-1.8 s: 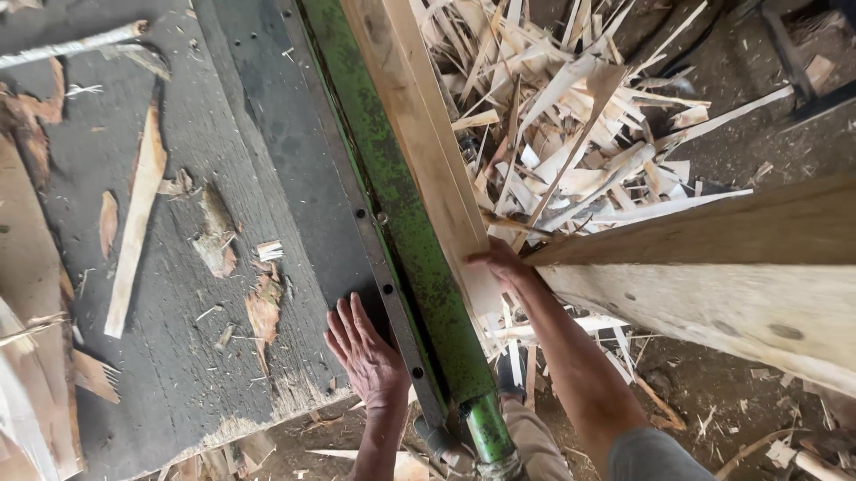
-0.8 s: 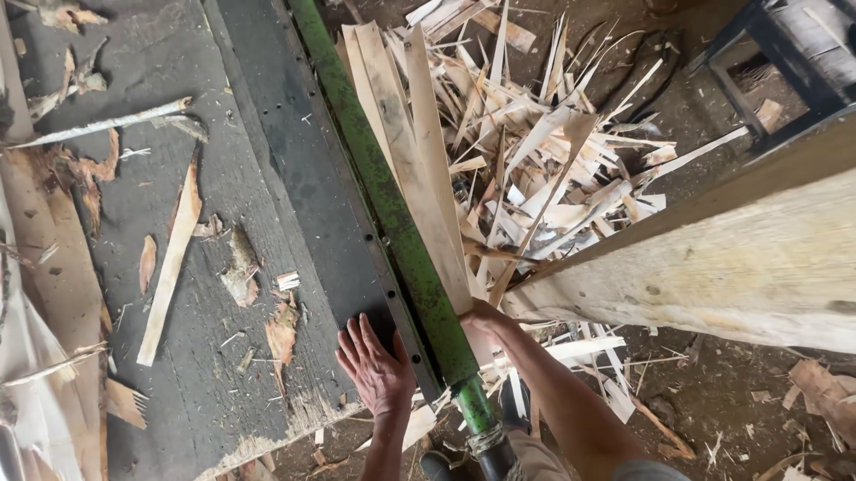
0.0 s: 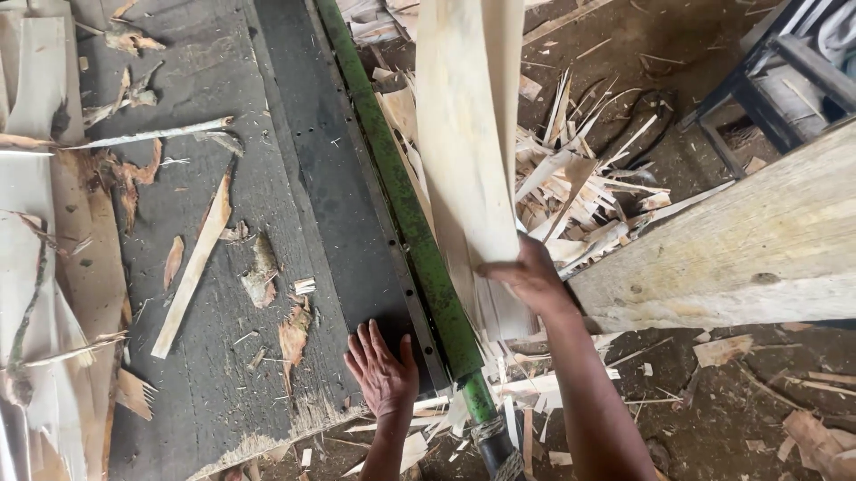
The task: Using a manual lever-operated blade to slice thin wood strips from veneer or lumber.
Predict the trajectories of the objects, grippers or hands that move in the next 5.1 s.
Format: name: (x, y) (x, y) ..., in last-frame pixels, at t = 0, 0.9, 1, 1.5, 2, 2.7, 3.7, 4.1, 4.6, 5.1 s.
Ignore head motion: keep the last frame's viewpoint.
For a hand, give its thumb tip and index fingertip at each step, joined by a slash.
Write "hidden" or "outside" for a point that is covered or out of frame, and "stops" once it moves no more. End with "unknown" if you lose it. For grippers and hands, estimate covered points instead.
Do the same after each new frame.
veneer strip with dark stain: (498, 127) (227, 183) (255, 236) stops
veneer strip with knot and mottling: (461, 134) (179, 235) (228, 273) stops
plain pale tapered veneer strip: (452, 174) (183, 291) (213, 304) stops
long tan veneer strip: hidden (428, 226) (428, 226) (437, 231) (432, 223) (454, 229) (383, 242) (323, 263) (312, 270) (314, 317)
thin narrow wood offcut: hidden hidden hidden hidden hidden hidden (409, 243) (378, 224) (512, 190) hidden
left hand: (404, 335)/(367, 321) (404, 339)/(368, 327) (402, 334)/(367, 320) (400, 325)/(370, 305) (403, 321)/(372, 305) (408, 327)/(371, 313) (410, 344)/(419, 308) (369, 370)/(377, 346) (356, 395)/(359, 377) outside
right hand: (475, 273)/(483, 235) (311, 342)/(321, 271) (378, 272)/(371, 240) (500, 327)/(505, 316) (478, 327)/(481, 324) (483, 326)/(484, 317) (473, 402)/(473, 373) (500, 387)/(492, 350) (547, 282)/(531, 259) (416, 412)/(412, 398)

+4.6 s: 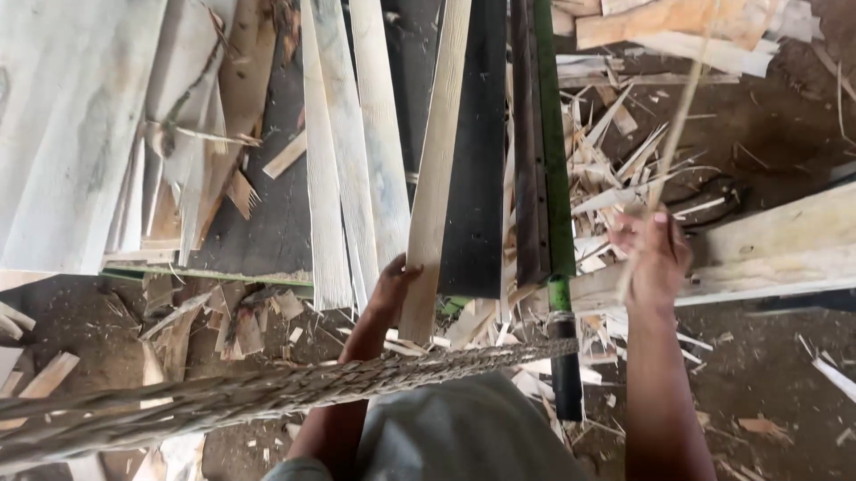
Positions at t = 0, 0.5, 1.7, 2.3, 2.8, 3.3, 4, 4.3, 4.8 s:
green lever blade with black handle: (546, 160) (546, 160) (546, 160) (558, 168) (565, 154) (539, 179) (500, 115) stops
long tan veneer strip: (439, 147) (419, 185) (234, 206) (296, 174) (302, 169) (300, 184) (301, 232) (299, 240) (69, 283)
left hand: (418, 264)/(421, 255) (345, 336)/(350, 316) (201, 203)/(211, 198) (275, 161)/(257, 164) (280, 161)/(266, 158) (292, 175)/(290, 172) (311, 236)/(305, 227) (316, 259)/(309, 250) (48, 339)/(96, 312)
right hand: (661, 214)/(647, 199) (451, 307)/(444, 300) (471, 311)/(457, 304) (547, 351)/(565, 320) (564, 335)/(582, 303) (534, 354)/(548, 340) (511, 389)/(520, 368) (512, 360)/(528, 338) (334, 328)/(337, 288)

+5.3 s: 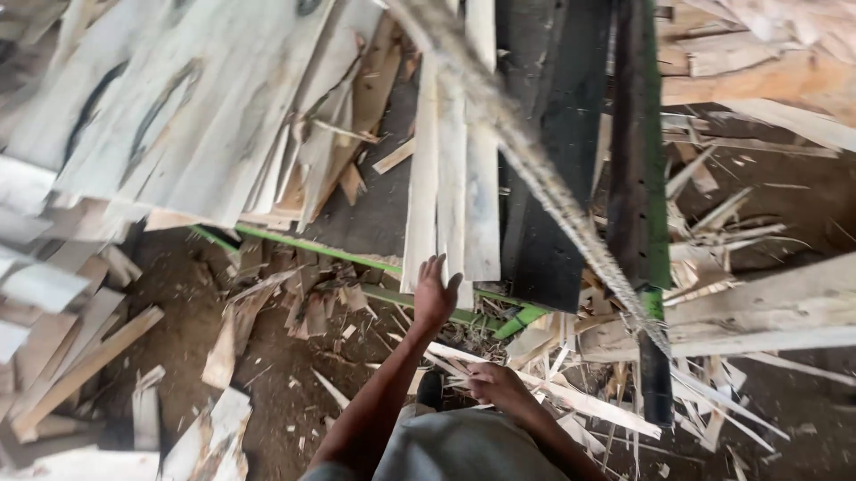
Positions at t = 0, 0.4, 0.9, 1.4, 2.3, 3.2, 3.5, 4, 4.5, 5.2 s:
green lever blade with black handle: (642, 167) (642, 167) (642, 167) (642, 167) (642, 167) (677, 192) (684, 182) (675, 183) (666, 185) (640, 210)
veneer strip with dark stain: (483, 134) (492, 122) (507, 147) (567, 191) (579, 223) (586, 192) (586, 196) (585, 196) (580, 201) (584, 218)
left hand: (457, 277)/(440, 255) (499, 259)/(469, 236) (515, 287)/(502, 275) (531, 310)/(540, 305) (542, 317)/(535, 302) (552, 319)/(540, 273) (551, 325)/(538, 279) (552, 322)/(541, 276) (547, 336)/(535, 290) (554, 337)/(543, 291)
right hand: (470, 383)/(468, 371) (526, 411)/(524, 403) (543, 368)/(535, 363) (547, 353)/(547, 344) (556, 401)/(555, 381) (646, 402)/(649, 376) (659, 388)/(659, 370) (652, 380)/(664, 375) (652, 387)/(657, 376) (613, 403)/(626, 386)

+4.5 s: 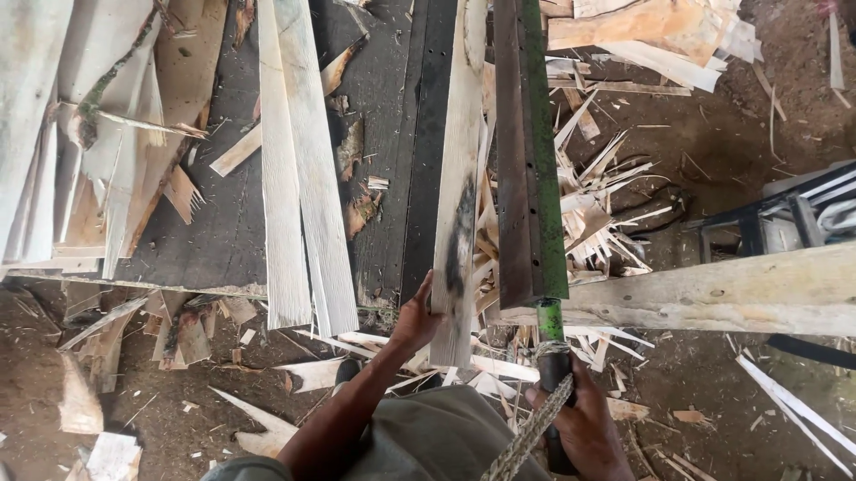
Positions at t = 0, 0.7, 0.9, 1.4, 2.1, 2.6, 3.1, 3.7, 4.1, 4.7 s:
green lever blade with black handle: (535, 174) (519, 185) (516, 190) (518, 195) (508, 207) (518, 212) (536, 228) stops
veneer strip with dark stain: (461, 167) (468, 186) (471, 186) (468, 193) (471, 191) (456, 196) (454, 222) (410, 196) (407, 199) (414, 210)
left hand: (443, 316)/(427, 267) (451, 314)/(437, 266) (452, 309)/(439, 262) (458, 296)/(439, 252) (455, 284)/(443, 242) (443, 294)/(433, 267) (450, 342)/(454, 330) (414, 301)/(418, 305) (435, 333)/(444, 328) (436, 265)/(433, 249)
right hand: (533, 390)/(541, 368) (506, 386)/(519, 363) (495, 377)/(515, 355) (512, 380)/(535, 347) (483, 368)/(495, 355) (498, 373)/(514, 356) (485, 340)/(472, 337) (481, 396)/(478, 369) (467, 386)/(468, 361) (466, 412)/(465, 407)

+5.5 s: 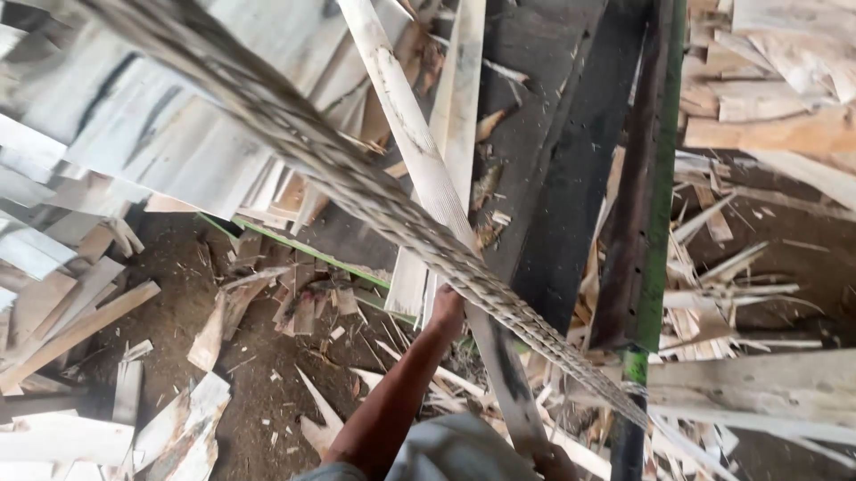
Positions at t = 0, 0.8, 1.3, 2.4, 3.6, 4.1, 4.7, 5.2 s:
green lever blade with black handle: (649, 207) (649, 207) (629, 213) (627, 245) (643, 249) (606, 252) (629, 237) (629, 237)
veneer strip with dark stain: (444, 214) (374, 175) (346, 232) (376, 225) (388, 187) (356, 216) (282, 255) (178, 242)
left hand: (468, 281)/(472, 274) (306, 226)/(303, 210) (412, 225)/(421, 236) (400, 239)/(378, 235) (391, 196)/(374, 188) (377, 229)/(362, 224) (354, 317)/(346, 309) (210, 297)/(218, 295)
right hand: (523, 426)/(525, 417) (530, 408)/(526, 408) (642, 414)/(609, 378) (581, 422)/(610, 400) (611, 420)/(621, 398) (565, 417)/(589, 412) (538, 414)/(562, 407) (441, 369)/(446, 352)

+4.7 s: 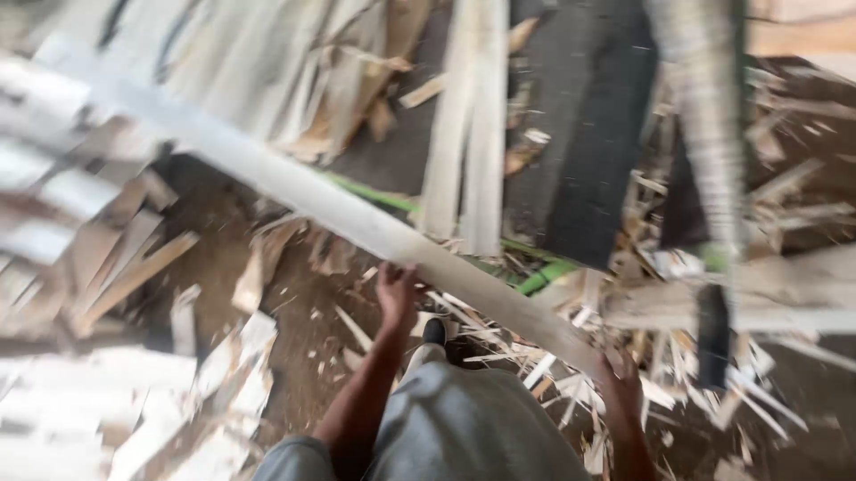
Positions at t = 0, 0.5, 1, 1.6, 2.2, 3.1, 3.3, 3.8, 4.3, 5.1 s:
veneer strip with dark stain: (334, 207) (234, 195) hidden hidden hidden hidden hidden hidden hidden hidden
veneer strip with knot and mottling: (487, 120) (487, 120) (499, 102) (534, 123) (521, 142) (537, 107) (554, 114) (606, 156) (623, 180) (616, 197)
plain pale tapered veneer strip: (449, 127) (449, 127) (449, 127) (476, 103) (462, 118) (471, 93) stops
left hand: (411, 267)/(402, 260) (278, 246)/(283, 245) (362, 267)/(367, 263) (447, 247)/(443, 238) (435, 244)/(432, 226) (470, 255)/(478, 244) (483, 270)/(493, 256) (537, 324)/(537, 294) (581, 317)/(567, 283) (573, 307)/(567, 273)
right hand: (601, 357)/(624, 351) (498, 318)/(500, 301) (466, 267)/(498, 225) (517, 269)/(523, 244) (493, 260)/(522, 260) (480, 280)/(501, 266) (488, 293)/(501, 275) (547, 343)/(547, 329) (607, 342)/(601, 344) (601, 335)/(603, 349)

